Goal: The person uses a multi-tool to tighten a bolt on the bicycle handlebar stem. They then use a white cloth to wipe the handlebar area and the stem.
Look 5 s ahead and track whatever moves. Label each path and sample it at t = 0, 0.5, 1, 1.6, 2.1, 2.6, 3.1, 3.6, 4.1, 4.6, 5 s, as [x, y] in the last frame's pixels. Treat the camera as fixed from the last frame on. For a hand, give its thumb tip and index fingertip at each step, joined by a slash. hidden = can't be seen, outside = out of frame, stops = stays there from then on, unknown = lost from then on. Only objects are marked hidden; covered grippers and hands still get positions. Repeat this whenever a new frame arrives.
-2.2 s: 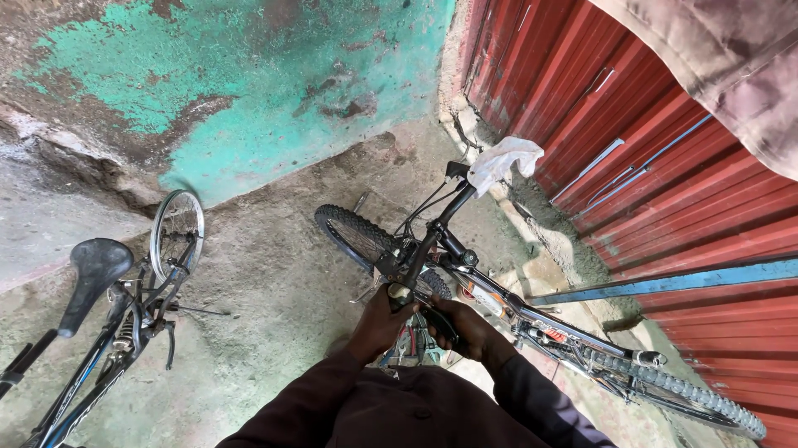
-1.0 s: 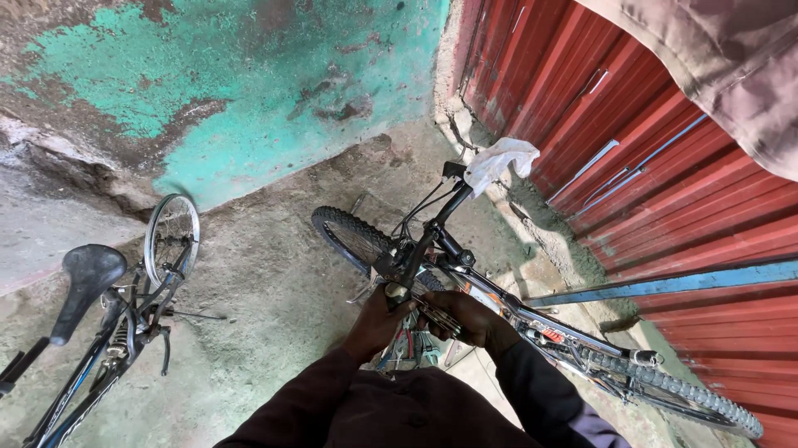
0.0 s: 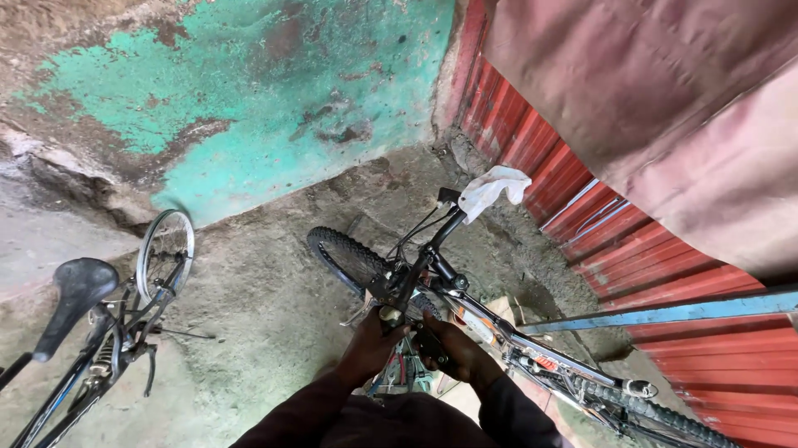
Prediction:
folding multi-tool: [430, 345] [422, 327] [428, 349] [421, 331] [417, 332] [480, 344] [446, 351] [449, 362] [448, 364] [449, 358] [426, 342]
left hand: [407, 326]/[399, 316] [406, 325]/[400, 319] [407, 327]/[395, 317] [408, 322]/[396, 317] [404, 325]/[397, 315] [400, 335]/[390, 325] [387, 354]/[373, 346] [402, 337]/[394, 343] [403, 335]/[391, 337] [405, 339]/[390, 343] [399, 331]/[392, 334]
right hand: [426, 309]/[413, 332] [420, 331]/[427, 326] [414, 322]/[415, 338] [405, 328]/[410, 319] [412, 340]/[414, 324] [481, 317]/[483, 317] [446, 324]/[444, 320] [451, 335]/[450, 332] [449, 335]/[448, 335] [450, 332]/[452, 327] [416, 341]/[415, 330]

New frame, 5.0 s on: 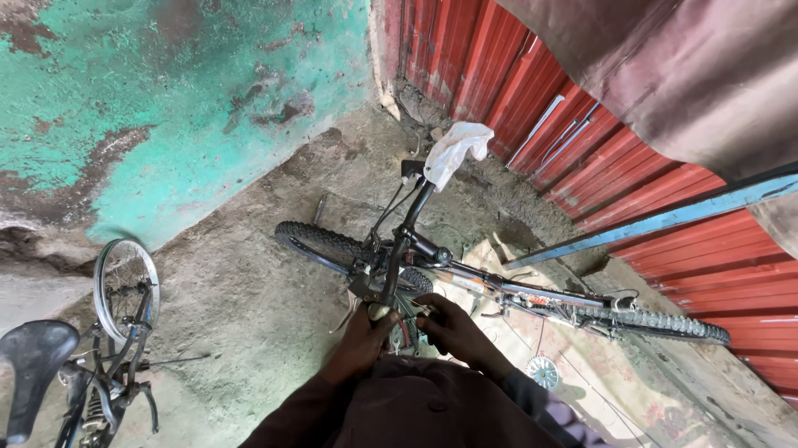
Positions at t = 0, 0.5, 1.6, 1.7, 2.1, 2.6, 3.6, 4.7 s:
folding multi-tool: [426, 317] [412, 300] [423, 331] [422, 334] [423, 339] [416, 345] [404, 346] [413, 348]
black and orange mountain bike: [461, 274] [479, 263] [470, 282] [468, 284] [462, 293] stops
left hand: [396, 312]/[390, 316] [391, 282]/[395, 290] [371, 313]/[391, 322] [364, 326]/[387, 325] [356, 352]/[362, 340] [355, 285]/[375, 292] [360, 289]/[381, 294] [363, 292]/[383, 296]
right hand: [416, 319]/[413, 308] [397, 311]/[394, 284] [408, 321]/[397, 302] [409, 324]/[400, 309] [406, 331]/[400, 316] [402, 340]/[398, 328] [390, 358]/[386, 338] [400, 358]/[394, 336]

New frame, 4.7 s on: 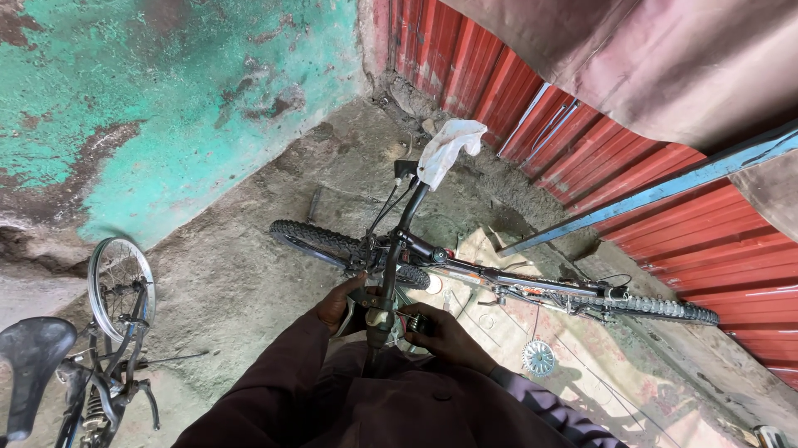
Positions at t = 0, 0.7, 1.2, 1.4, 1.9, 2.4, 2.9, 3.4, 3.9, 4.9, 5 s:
folding multi-tool: [418, 325] [420, 303] [426, 310] [425, 311] [433, 309] [422, 314] [415, 311] [439, 272] [436, 246] [430, 255] [432, 253]
black and orange mountain bike: [459, 270] [462, 248] [477, 242] [476, 243] [477, 243] [478, 240] [477, 238] [483, 223] stops
left hand: [365, 275]/[384, 279] [342, 267]/[366, 278] [380, 251]/[396, 279] [378, 251]/[395, 278] [375, 252]/[395, 275] [374, 250]/[395, 271] [371, 247]/[391, 269] [377, 213]/[392, 232] [382, 193]/[400, 220] [375, 201]/[397, 217] [374, 200]/[396, 217]
right hand: [405, 335]/[398, 315] [411, 309]/[406, 294] [418, 314]/[409, 296] [416, 315]/[408, 295] [424, 313]/[418, 293] [415, 320]/[409, 295] [408, 314]/[406, 289] [427, 275]/[428, 258] [428, 250]/[429, 229] [425, 256]/[421, 235] [430, 247]/[426, 233]

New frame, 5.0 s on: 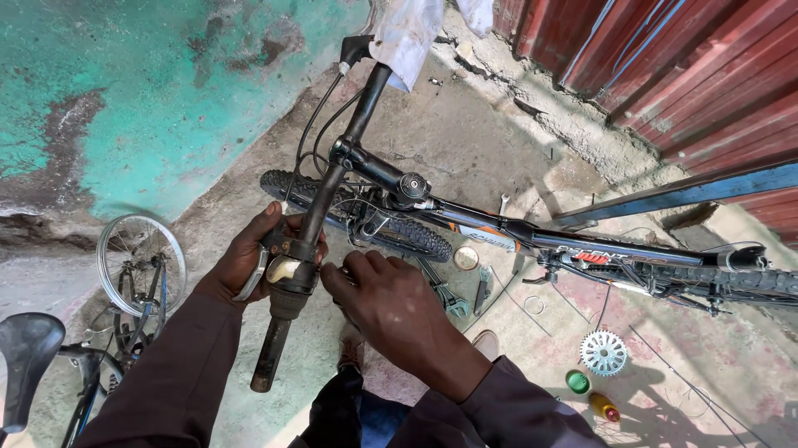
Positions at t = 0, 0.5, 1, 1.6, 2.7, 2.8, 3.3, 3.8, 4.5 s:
black and orange mountain bike: [478, 224] [471, 230] [459, 231] [456, 217] [464, 225] [465, 225] [465, 226] [462, 226] [454, 221]
left hand: [276, 204]/[322, 224] [280, 215]/[322, 236] [279, 219]/[314, 239] [269, 200]/[317, 232] [271, 203]/[318, 237] [270, 204]/[318, 238] [270, 205]/[312, 239] [271, 206]/[318, 231] [274, 207]/[321, 232]
right hand: [349, 289]/[334, 271] [342, 294]/[326, 277] [309, 317]/[320, 288] [317, 298]/[326, 271] [317, 303]/[319, 270] [315, 303]/[318, 269] [334, 271]/[331, 272] [325, 296]/[333, 276] [305, 294]/[318, 275]

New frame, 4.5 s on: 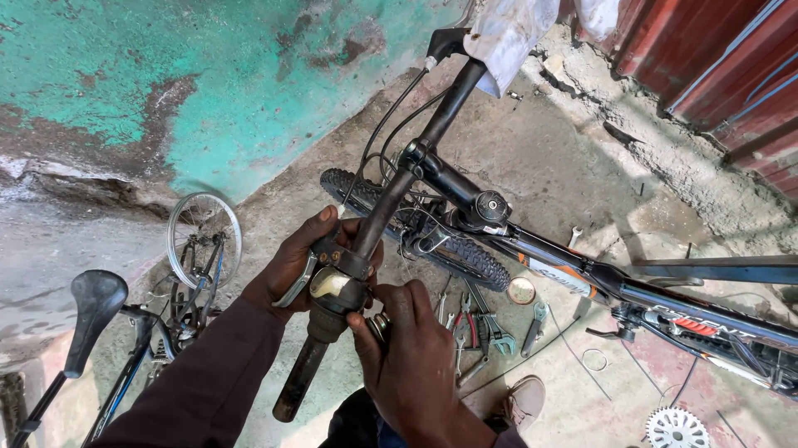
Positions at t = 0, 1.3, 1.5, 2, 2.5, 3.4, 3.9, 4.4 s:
folding multi-tool: [379, 327] [403, 332] [398, 331] [393, 327] [389, 280] [389, 321] [380, 336] [362, 394]
black and orange mountain bike: [544, 258] [558, 285] [557, 284] [550, 284] [545, 270] [522, 256] [513, 265] [510, 302]
left hand: [334, 209]/[380, 244] [325, 210]/[368, 236] [324, 209]/[375, 226] [329, 212]/[358, 242] [328, 203]/[362, 213] [330, 210]/[362, 224] [329, 230]/[361, 247] [327, 262]/[353, 291]
right hand: [352, 315]/[369, 294] [385, 332]/[385, 290] [379, 332]/[377, 289] [378, 328]/[376, 289] [390, 302]/[384, 288] [358, 316]/[366, 285] [389, 309]/[373, 325] [360, 366]/[361, 382]

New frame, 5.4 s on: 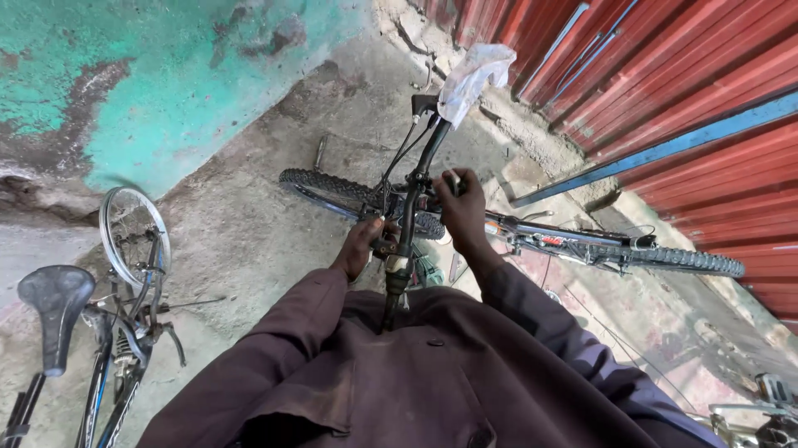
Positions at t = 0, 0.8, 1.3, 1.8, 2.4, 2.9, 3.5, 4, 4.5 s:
folding multi-tool: [454, 184] [474, 176] [471, 180] [455, 192] [476, 186] [468, 128] [466, 132] [469, 130] [453, 117]
black and orange mountain bike: [491, 227] [473, 225] [473, 225] [473, 225] [473, 225] [476, 232] [468, 221] stops
white cloth: [470, 78] [470, 78] [470, 78] [470, 78] [470, 78] [478, 102] [473, 98] [479, 98] [463, 94]
left hand: [382, 218]/[400, 230] [423, 144]/[433, 141] [472, 193]/[457, 163] [443, 177]/[442, 174] [420, 114]/[400, 109] [439, 119]/[440, 134] [436, 111]/[427, 117] [438, 110]/[426, 113] [441, 117]/[427, 114]
right hand: [430, 179]/[441, 177] [489, 140]/[454, 145] [494, 145]/[454, 141] [452, 180]/[457, 191] [476, 155]/[466, 155] [465, 133]/[470, 133] [456, 130]/[461, 134] [460, 122]/[465, 131] [467, 128]/[459, 120]

